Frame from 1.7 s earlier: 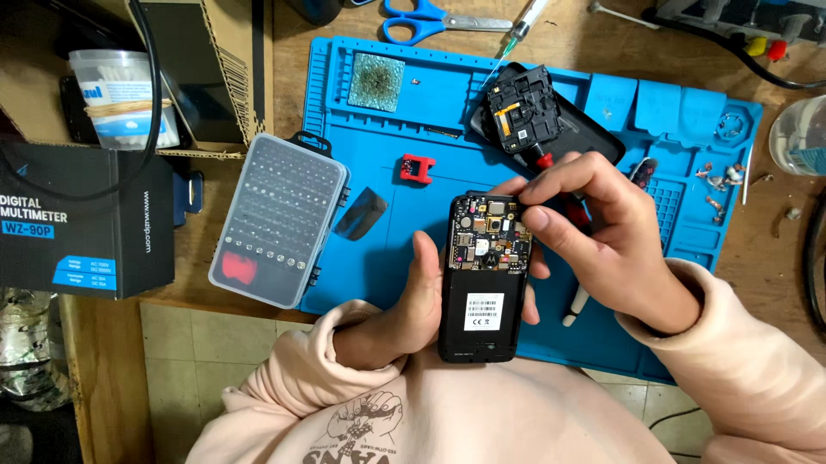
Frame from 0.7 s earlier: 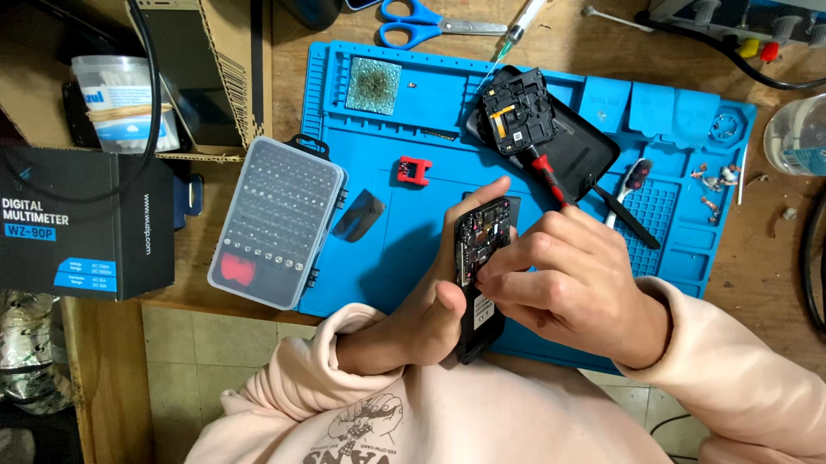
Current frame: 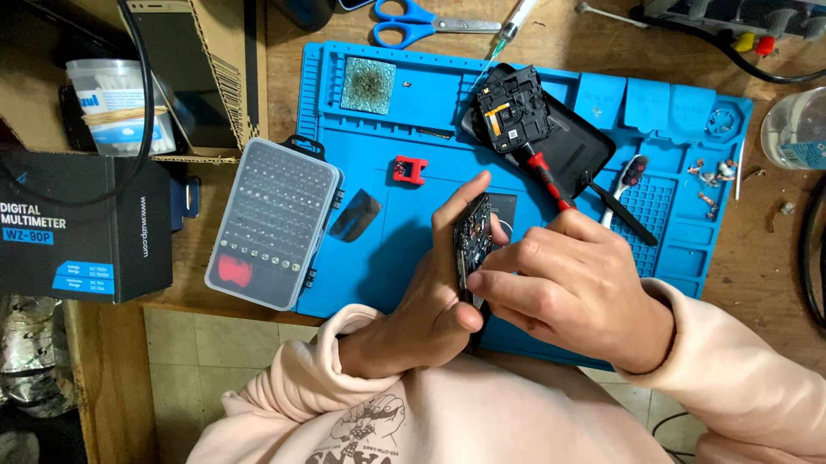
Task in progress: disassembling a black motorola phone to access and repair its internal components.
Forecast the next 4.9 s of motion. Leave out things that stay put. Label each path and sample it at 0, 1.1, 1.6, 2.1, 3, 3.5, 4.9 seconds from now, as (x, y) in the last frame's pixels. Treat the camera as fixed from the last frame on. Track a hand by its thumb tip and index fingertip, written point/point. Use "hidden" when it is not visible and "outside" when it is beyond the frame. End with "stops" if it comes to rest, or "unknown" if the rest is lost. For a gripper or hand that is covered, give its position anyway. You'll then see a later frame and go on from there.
black Motorola phone with exposed circuit board: (474, 268) (461, 273) (460, 274) (453, 273) (461, 279) (469, 273) (456, 275)
left hand: (460, 318)/(476, 177) (409, 276)/(480, 175) (395, 267)/(485, 179) (383, 264)/(471, 173) (423, 317)/(476, 181) (452, 293)/(481, 184) (405, 261)/(485, 176)
right hand: (476, 290)/(474, 277) (474, 316)/(466, 306) (475, 316)/(478, 303) (475, 333)/(465, 312) (487, 268)/(507, 290) (487, 260)/(494, 267) (480, 335)/(481, 311)

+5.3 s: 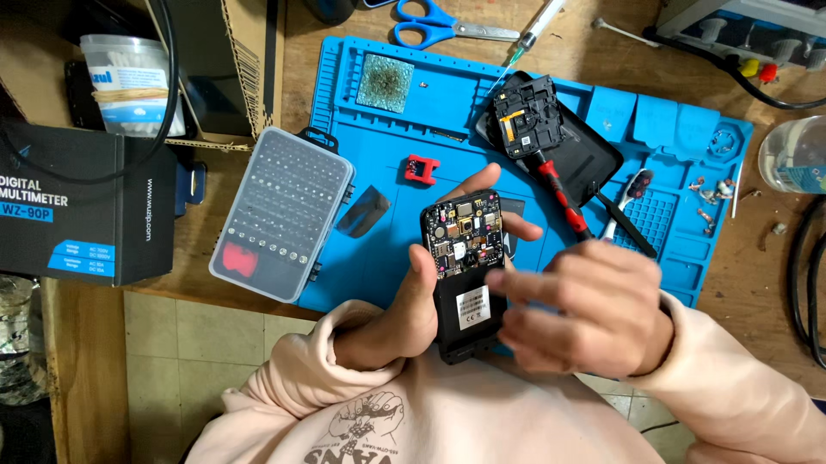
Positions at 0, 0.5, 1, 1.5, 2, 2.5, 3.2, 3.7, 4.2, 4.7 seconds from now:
black Motorola phone with exposed circuit board: (466, 275) (465, 274) (467, 275) (467, 276) (466, 277) (464, 278) (464, 282) (467, 281) (483, 286) (489, 286)
left hand: (414, 252)/(492, 174) (412, 255)/(489, 173) (426, 265)/(494, 179) (422, 257)/(497, 180) (419, 262)/(501, 178) (415, 253)/(498, 178) (413, 257)/(498, 179) (418, 258)/(500, 179) (431, 267)/(526, 196) (472, 282)/(533, 201)
right hand: (500, 346)/(503, 325) (506, 340)/(506, 319) (484, 342)/(487, 333) (485, 334)/(479, 328) (516, 345)/(509, 312) (500, 338)/(506, 321) (502, 339)/(504, 324) (503, 340)/(504, 323) (517, 334)/(524, 313) (515, 268)/(519, 282)

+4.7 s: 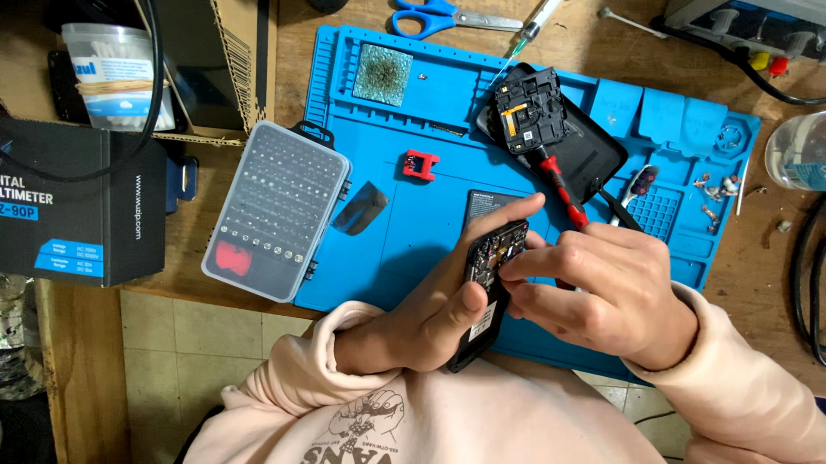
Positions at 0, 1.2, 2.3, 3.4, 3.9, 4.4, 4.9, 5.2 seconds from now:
black Motorola phone with exposed circuit board: (488, 291) (488, 296) (493, 278) (499, 282) (486, 290) (484, 288) (450, 262) (426, 254)
small phone camera module: hidden hidden hidden hidden (501, 252) (505, 262) (556, 192) (535, 189)
left hand: (471, 290)/(533, 202) (475, 275)/(534, 201) (477, 324)/(521, 209) (482, 334)/(518, 211) (441, 258)/(518, 178) (450, 259)/(520, 179) (389, 212)/(465, 139) (369, 215)/(440, 137)
right hand: (514, 271)/(519, 286) (509, 290)/(519, 276) (515, 284)/(564, 271) (520, 308)/(567, 273) (508, 267)/(541, 246) (514, 264)/(522, 250) (560, 202)/(581, 191) (545, 194)/(551, 186)

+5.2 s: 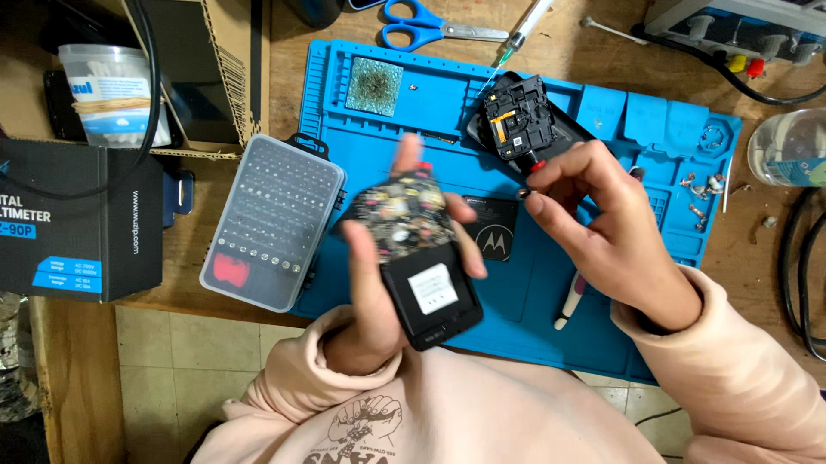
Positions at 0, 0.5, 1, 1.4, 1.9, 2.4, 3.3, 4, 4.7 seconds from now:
black Motorola phone with exposed circuit board: (418, 260) (381, 256) (402, 260) (428, 265) (438, 274) (435, 274) (409, 257) (429, 265) (433, 274)
small phone camera module: (523, 193) (482, 195) (465, 170) stops
black curved tweezers: (602, 204) (602, 204) (602, 204) (602, 204) (592, 199) (528, 297) stops
red and black precision screwdriver: (537, 166) (537, 166) (537, 166) (537, 166) (537, 166) (537, 166) (577, 195) (710, 161) (671, 176)
left hand: (361, 223)/(429, 146) (302, 232)/(360, 143) (331, 224)/(395, 145) (372, 220)/(443, 154) (379, 226)/(467, 167) (378, 222)/(467, 166) (340, 217)/(416, 148) (370, 219)/(448, 158) (377, 236)/(462, 172)
right hand: (534, 198)/(538, 190) (501, 191)/(507, 171) (573, 154)/(596, 131) (593, 213)/(625, 185) (594, 207)/(617, 197) (548, 305)/(551, 295) (579, 222)/(622, 211) (781, 201)/(773, 141) (755, 193)/(737, 157)

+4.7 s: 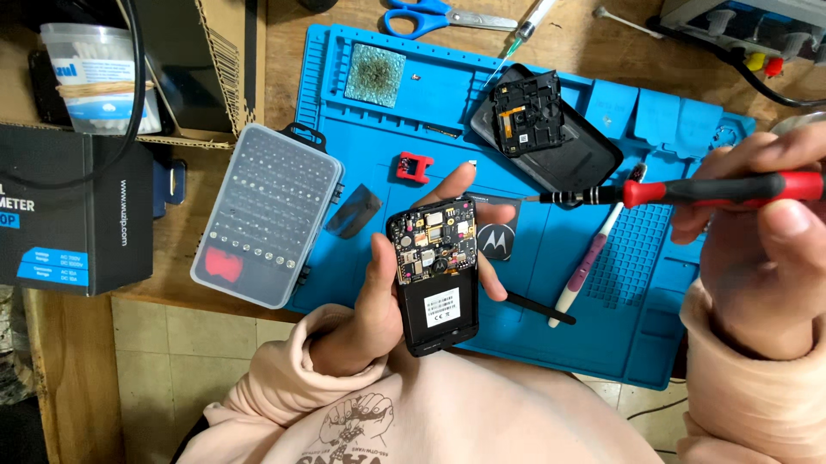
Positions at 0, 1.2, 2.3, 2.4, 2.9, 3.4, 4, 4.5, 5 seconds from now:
black Motorola phone with exposed circuit board: (435, 276) (436, 274) (439, 271) (443, 274) (456, 284) (467, 278) (458, 287) (453, 291) (451, 294)
red and black precision screwdriver: (703, 191) (678, 206) (694, 255) (670, 263) (549, 299) (546, 295) (559, 290) (564, 294) (570, 299)
left hand: (378, 237)/(467, 169) (376, 226)/(469, 169) (385, 252)/(457, 173) (391, 272)/(462, 182) (429, 299)/(489, 208) (456, 319)/(503, 221) (434, 304)/(495, 211) (410, 259)/(493, 197) (407, 248)/(497, 201)
right hand: (777, 203)/(758, 163) (758, 227)/(767, 197) (736, 314)/(758, 259) (724, 309)/(717, 267) (495, 272)/(534, 282) (499, 266)/(526, 279) (499, 271)/(543, 283) (502, 288)/(529, 293) (508, 288)/(518, 284)

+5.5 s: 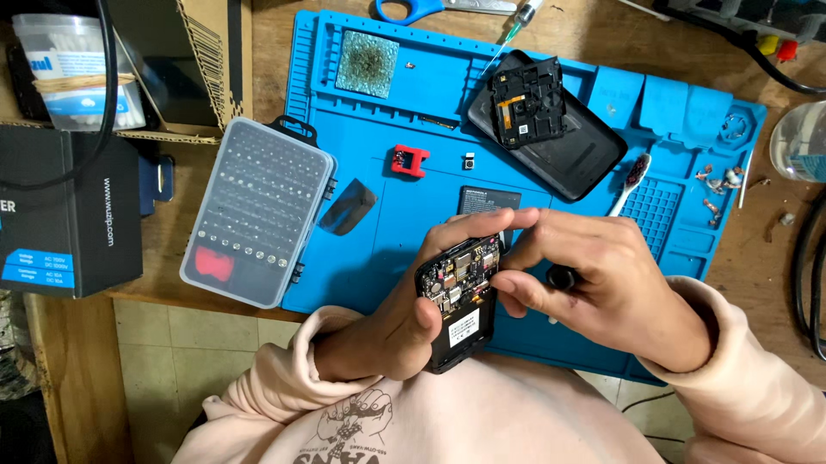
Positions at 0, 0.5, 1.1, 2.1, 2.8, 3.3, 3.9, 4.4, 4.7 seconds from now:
red and black precision screwdriver: (561, 277) (566, 278) (550, 284) (558, 279) (609, 247) (623, 242) (649, 252) (614, 246) (611, 245)
left hand: (421, 305)/(500, 218) (417, 299)/(498, 217) (455, 337)/(510, 234) (409, 254)/(493, 193) (400, 239)/(496, 191) (465, 295)/(507, 191) (486, 298)/(510, 192) (498, 289)/(504, 191) (492, 293)/(506, 191)
right hand: (498, 281)/(518, 292) (503, 278)/(516, 286) (499, 271)/(515, 272) (502, 274)/(511, 274) (488, 301)/(487, 273) (526, 282)/(518, 273) (542, 302)/(537, 286) (498, 316)/(476, 253) (494, 321)/(487, 282)

